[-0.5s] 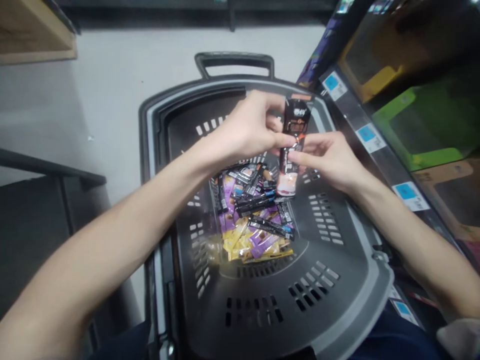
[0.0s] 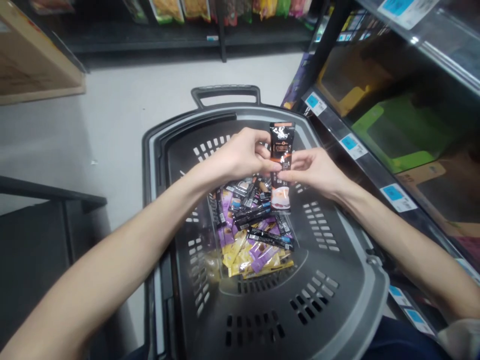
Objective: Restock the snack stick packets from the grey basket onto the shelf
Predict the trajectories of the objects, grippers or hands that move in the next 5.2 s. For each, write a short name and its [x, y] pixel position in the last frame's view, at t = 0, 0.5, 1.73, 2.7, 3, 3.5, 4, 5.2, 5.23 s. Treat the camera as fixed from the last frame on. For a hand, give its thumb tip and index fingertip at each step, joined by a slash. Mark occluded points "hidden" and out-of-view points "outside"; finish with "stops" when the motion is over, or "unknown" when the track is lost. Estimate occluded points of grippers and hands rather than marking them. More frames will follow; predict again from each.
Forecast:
black and orange stick packets: [281, 166] [282, 161] [279, 159] [278, 155] [291, 148] [299, 140] stops
left hand: [281, 170]/[274, 159] [275, 177]/[276, 154] [271, 168]/[270, 150] [279, 174]/[286, 149] [285, 156]/[281, 145] [283, 122]/[277, 136] [262, 92]/[275, 134] [286, 140]/[275, 141] [286, 139]/[275, 141]
right hand: [275, 181]/[278, 171] [277, 180]/[278, 169] [279, 168]/[281, 163] [280, 168]/[284, 157] [285, 159]/[289, 154] [292, 151]/[302, 152] [298, 144]/[310, 145] [296, 147]/[304, 145] [296, 147]/[303, 146]

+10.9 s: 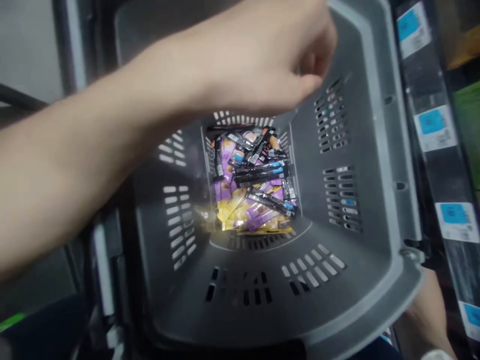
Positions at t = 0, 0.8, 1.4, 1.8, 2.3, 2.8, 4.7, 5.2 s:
black and blue stick packet: [260, 174] [247, 177] [260, 146] [310, 45] hidden hidden hidden hidden

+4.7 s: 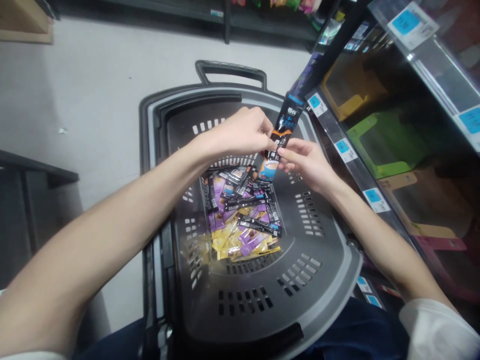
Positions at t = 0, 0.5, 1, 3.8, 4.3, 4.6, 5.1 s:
black and blue stick packet: [281, 138] [292, 141] [358, 100] hidden hidden hidden hidden
black and blue stick packet: [259, 226] [259, 226] [259, 226] [259, 226] [254, 218] [250, 214] [272, 178]
left hand: [277, 149]/[266, 152] [292, 124]/[284, 146] [290, 132]/[311, 104] unknown
right hand: [274, 152]/[281, 155] [304, 141]/[294, 141] [346, 105]/[339, 99] unknown

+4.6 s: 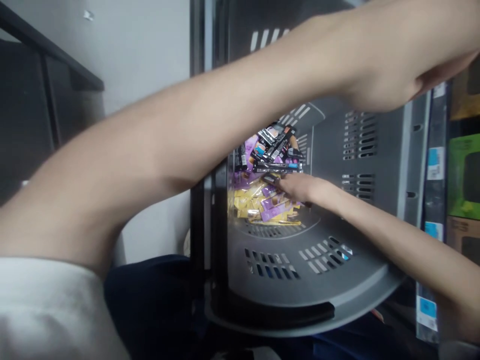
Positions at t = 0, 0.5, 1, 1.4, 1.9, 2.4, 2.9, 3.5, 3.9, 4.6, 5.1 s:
black and blue stick packet: [279, 183] [340, 148] [344, 138] [342, 125] [331, 140] [413, 46] [382, 72] [386, 70] [378, 74] [371, 89] [379, 83]
right hand: [286, 192]/[282, 193] [344, 153]/[339, 138] [339, 144]/[333, 145] [337, 144]/[338, 129] [330, 153]/[331, 133] [412, 61]/[409, 84] [391, 85]/[380, 101] [382, 85]/[388, 92] [383, 86]/[381, 96] [370, 99]/[387, 114] [393, 94]/[388, 110]

